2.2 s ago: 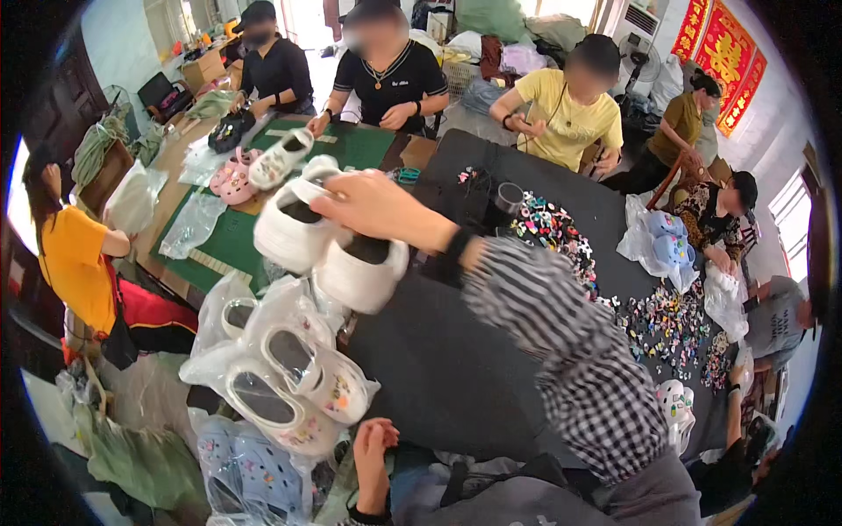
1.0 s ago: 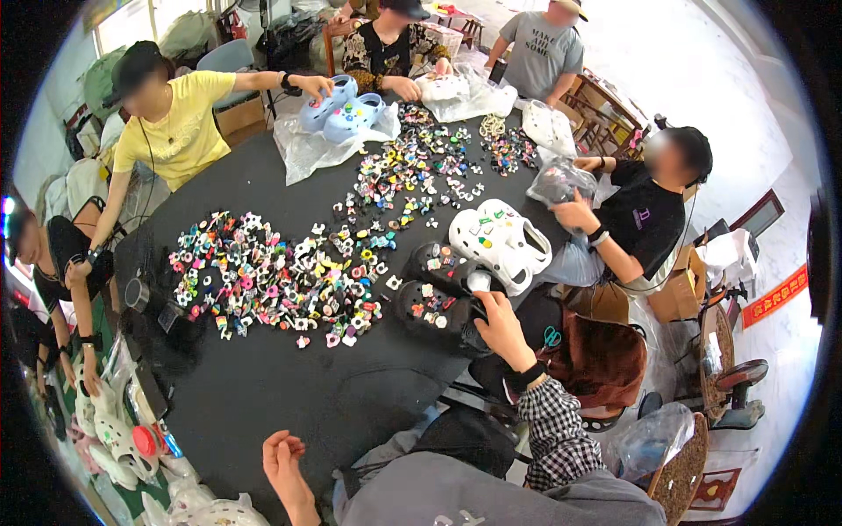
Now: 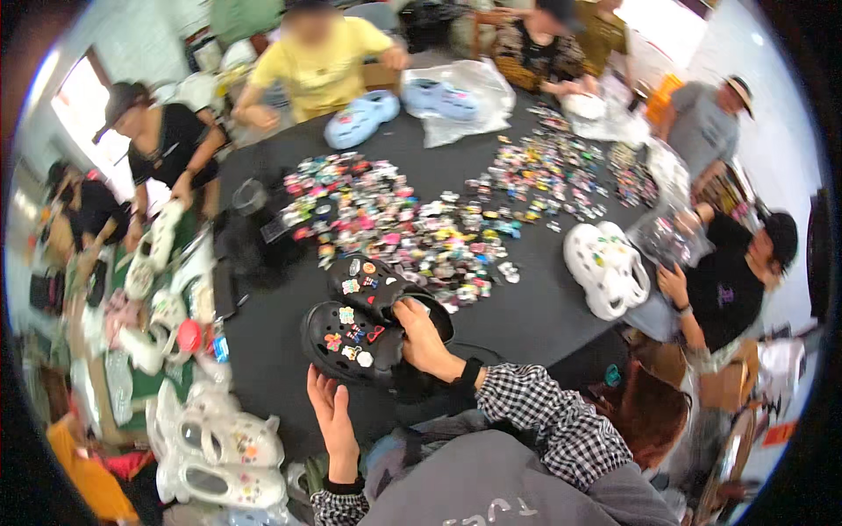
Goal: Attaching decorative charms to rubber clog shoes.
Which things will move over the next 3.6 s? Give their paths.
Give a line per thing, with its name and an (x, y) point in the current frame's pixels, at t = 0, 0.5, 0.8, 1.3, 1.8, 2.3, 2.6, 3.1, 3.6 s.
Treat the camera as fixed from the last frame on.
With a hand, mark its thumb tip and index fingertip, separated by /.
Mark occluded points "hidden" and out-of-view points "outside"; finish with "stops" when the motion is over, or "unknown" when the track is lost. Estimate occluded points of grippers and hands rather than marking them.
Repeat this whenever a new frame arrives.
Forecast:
pair of black clogs with charms: (368, 322) (256, 372) (127, 317) hidden hidden hidden hidden (176, 263) (176, 263)
pair of white clogs with green charms: (605, 270) (605, 270) (605, 270) (605, 270) (599, 273) (582, 275) (518, 256) (287, 348) (192, 268)
left hand: (342, 389)/(313, 367) (252, 429)/(216, 417) (270, 456)/(268, 442) (297, 412)/(301, 398) (394, 382)/(398, 369) (388, 397)/(390, 383) (368, 398)/(371, 383) (302, 442)/(306, 429) (259, 477)/(254, 465)
right hand: (404, 339)/(393, 306) (257, 363)/(243, 338) (117, 323)/(115, 286) (442, 290)/(429, 275) (618, 286)/(631, 273) (592, 276)/(603, 284) (538, 274)/(554, 277) (246, 342)/(268, 341) (168, 394)/(160, 387)

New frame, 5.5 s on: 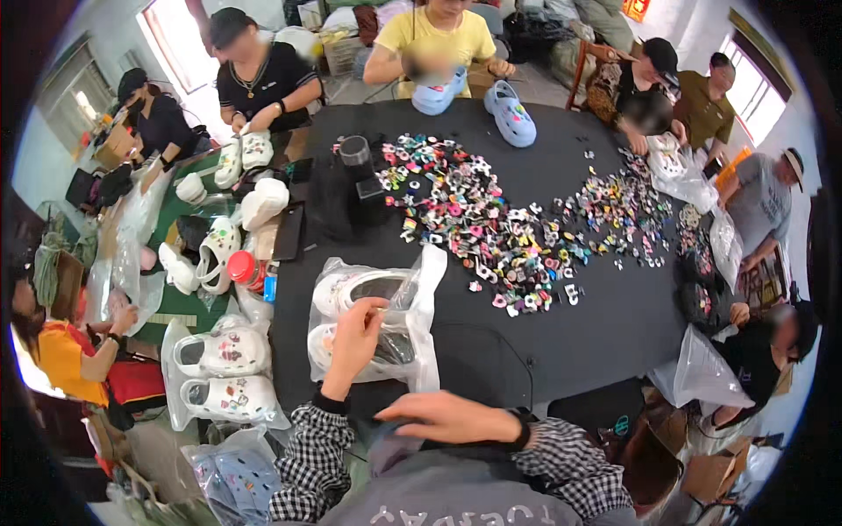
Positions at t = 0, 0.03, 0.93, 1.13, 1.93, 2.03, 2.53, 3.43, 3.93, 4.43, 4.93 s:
clear plastic bag: (382, 320) (382, 320) (382, 320) (382, 320) (382, 322) (382, 322) (381, 325) (389, 335) stops
left hand: (378, 316)/(384, 300) (383, 321)/(388, 308) (409, 371)/(411, 366) (431, 389)/(420, 390) (419, 375)/(428, 376) (417, 378)/(428, 375) (420, 405)/(425, 394) (395, 420)/(395, 408) (395, 419)/(394, 402) (441, 383)/(429, 366) (419, 368)/(416, 367)
right hand: (398, 429)/(378, 406) (419, 426)/(399, 404) (526, 368)/(531, 355) (527, 343)/(534, 328) (442, 376)/(443, 364) (442, 388)/(436, 377) (434, 408)/(434, 404) (481, 301)/(478, 297) (486, 293)/(483, 288) (481, 285)/(483, 280) (473, 329)/(467, 316)

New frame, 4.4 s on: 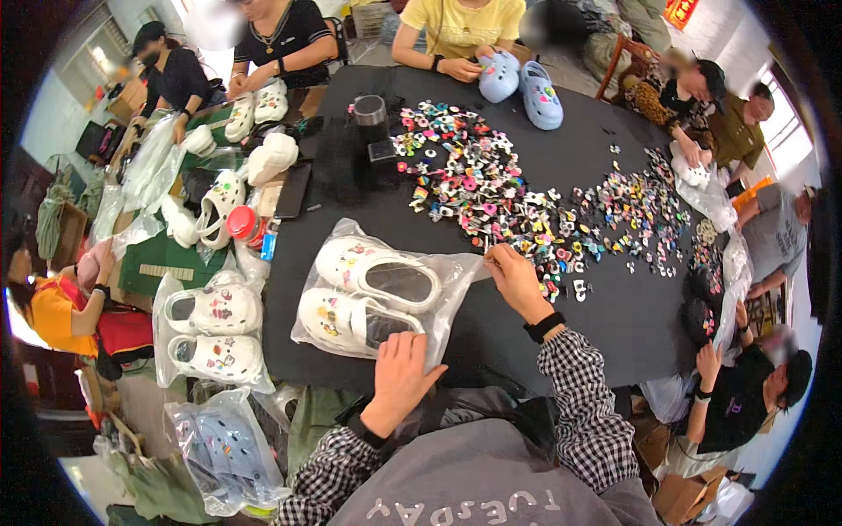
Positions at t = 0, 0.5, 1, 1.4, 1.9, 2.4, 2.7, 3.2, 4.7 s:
pair of white clogs with pink and yellow charms: (364, 297) (364, 297) (364, 297) (369, 305) (392, 318) (459, 336) (452, 344) (446, 339) (538, 314)
clear plastic bag: (384, 297) (383, 302) (376, 308) (382, 307) (412, 314) (382, 323) (387, 316) (380, 327) (300, 270)
left hand: (434, 363)/(423, 344) (411, 346)/(408, 344) (387, 352)/(384, 344) (289, 311)/(292, 307) (327, 295)/(337, 295) (302, 291)/(308, 294) (293, 273)/(321, 280) (264, 279)/(270, 278) (243, 306)/(245, 286)
right hand: (488, 264)/(491, 259) (474, 311)/(469, 297) (419, 325)/(415, 301) (397, 308)/(394, 291) (437, 333)/(425, 315) (512, 347)/(502, 332) (510, 365)/(499, 360) (488, 360)/(481, 346) (584, 318)/(573, 306)

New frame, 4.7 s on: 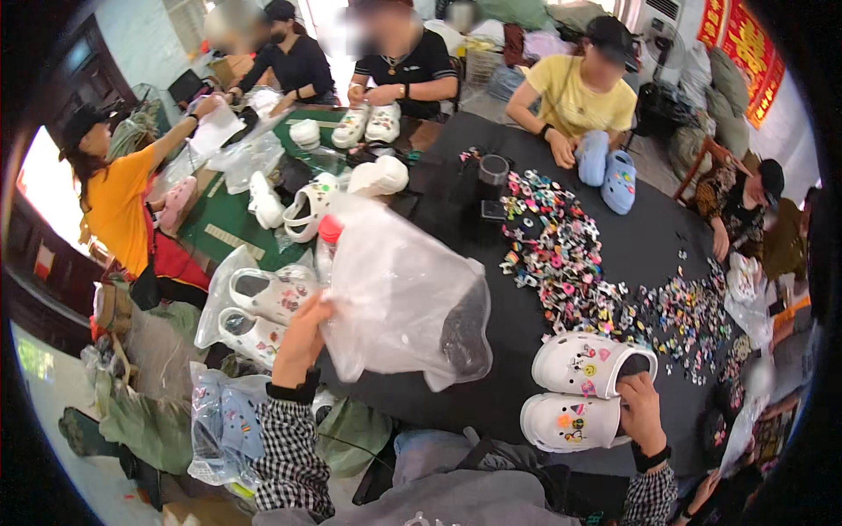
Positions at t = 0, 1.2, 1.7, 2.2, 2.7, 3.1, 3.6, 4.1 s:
pair of white clogs with pink and yellow charms: (585, 392) (462, 352) (465, 358) (479, 362) stops
clear plastic bag: (401, 296) (297, 182) stops
left hand: (327, 308)/(333, 290) (400, 351)/(400, 335) (417, 374)/(408, 339) (425, 367)/(416, 333) (485, 400)/(495, 384) (486, 371)/(495, 357) (494, 378)/(502, 355) (464, 428)/(471, 413)
right hand: (622, 404)/(616, 391) (475, 375)/(483, 358) (496, 389)/(517, 341) (510, 414)/(524, 378) (511, 433)/(506, 422) (550, 429)/(550, 424) (519, 389)/(525, 374) (501, 413)/(502, 403)

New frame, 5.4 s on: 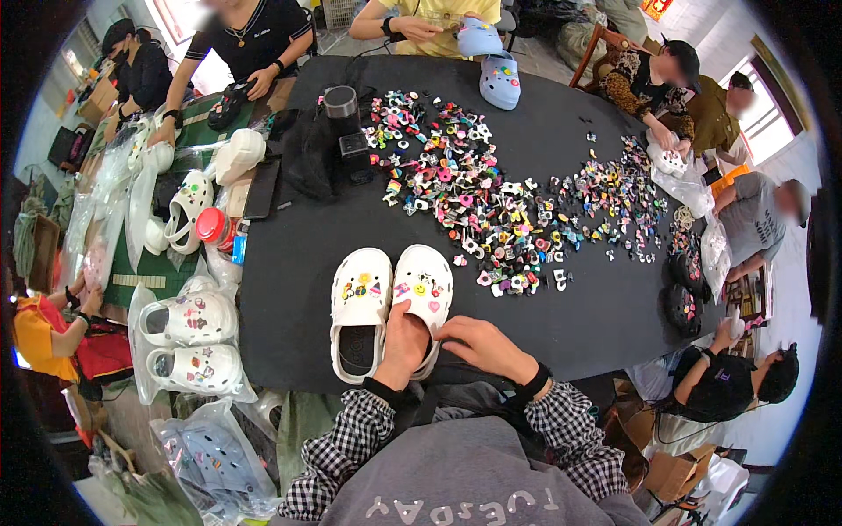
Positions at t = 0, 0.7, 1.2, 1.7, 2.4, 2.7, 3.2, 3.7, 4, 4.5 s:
small dark red shoe charm: (426, 277) hidden hidden hidden hidden hidden (453, 284) (518, 277) hidden hidden
left hand: (407, 300)/(423, 285) (407, 303)/(420, 287) (400, 301)/(413, 284) (402, 301)/(416, 286) (404, 301)/(418, 287) (402, 297)/(421, 287) (405, 352)/(418, 337) (408, 339)/(417, 323) (409, 329)/(414, 311) (411, 298)/(417, 284)
right hand: (448, 347)/(442, 337) (434, 293)/(425, 271) (434, 286)/(432, 276) (429, 302)/(425, 278) (429, 303)/(424, 286) (425, 288)/(422, 281) (444, 289)/(440, 292) (503, 270)/(490, 270) (563, 233)/(561, 223) (529, 278)/(527, 268)

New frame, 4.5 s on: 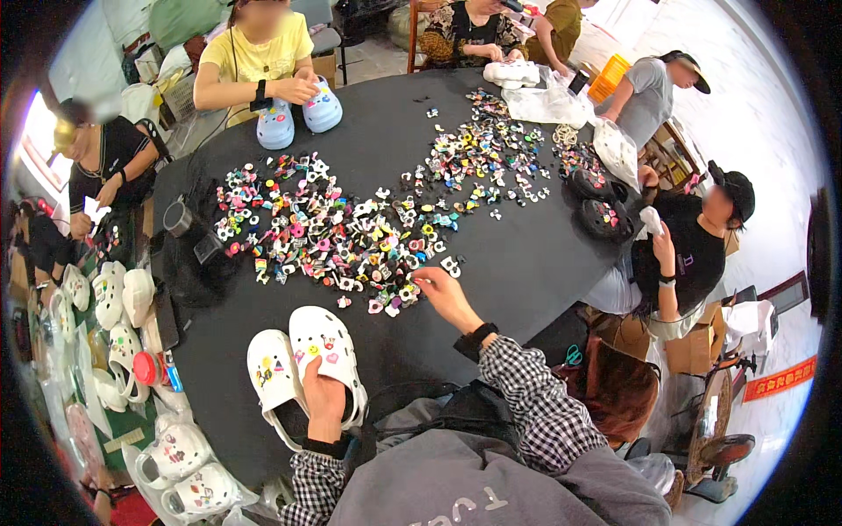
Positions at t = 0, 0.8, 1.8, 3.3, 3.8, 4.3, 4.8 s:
small white and pink shoe charm: hidden hidden hidden hidden hidden (377, 274) (331, 324)
left hand: (319, 357)/(322, 340) (314, 362)/(319, 348) (321, 361)/(322, 348) (326, 361)/(334, 349) (331, 358)/(337, 350) (331, 358)/(339, 350) (329, 356)/(334, 345)
right hand: (421, 282)/(415, 274) (391, 263)/(383, 253) (423, 300)/(414, 294) (411, 244)/(406, 236) (394, 258)/(393, 258) (384, 267)/(380, 268) (338, 311)/(334, 317)

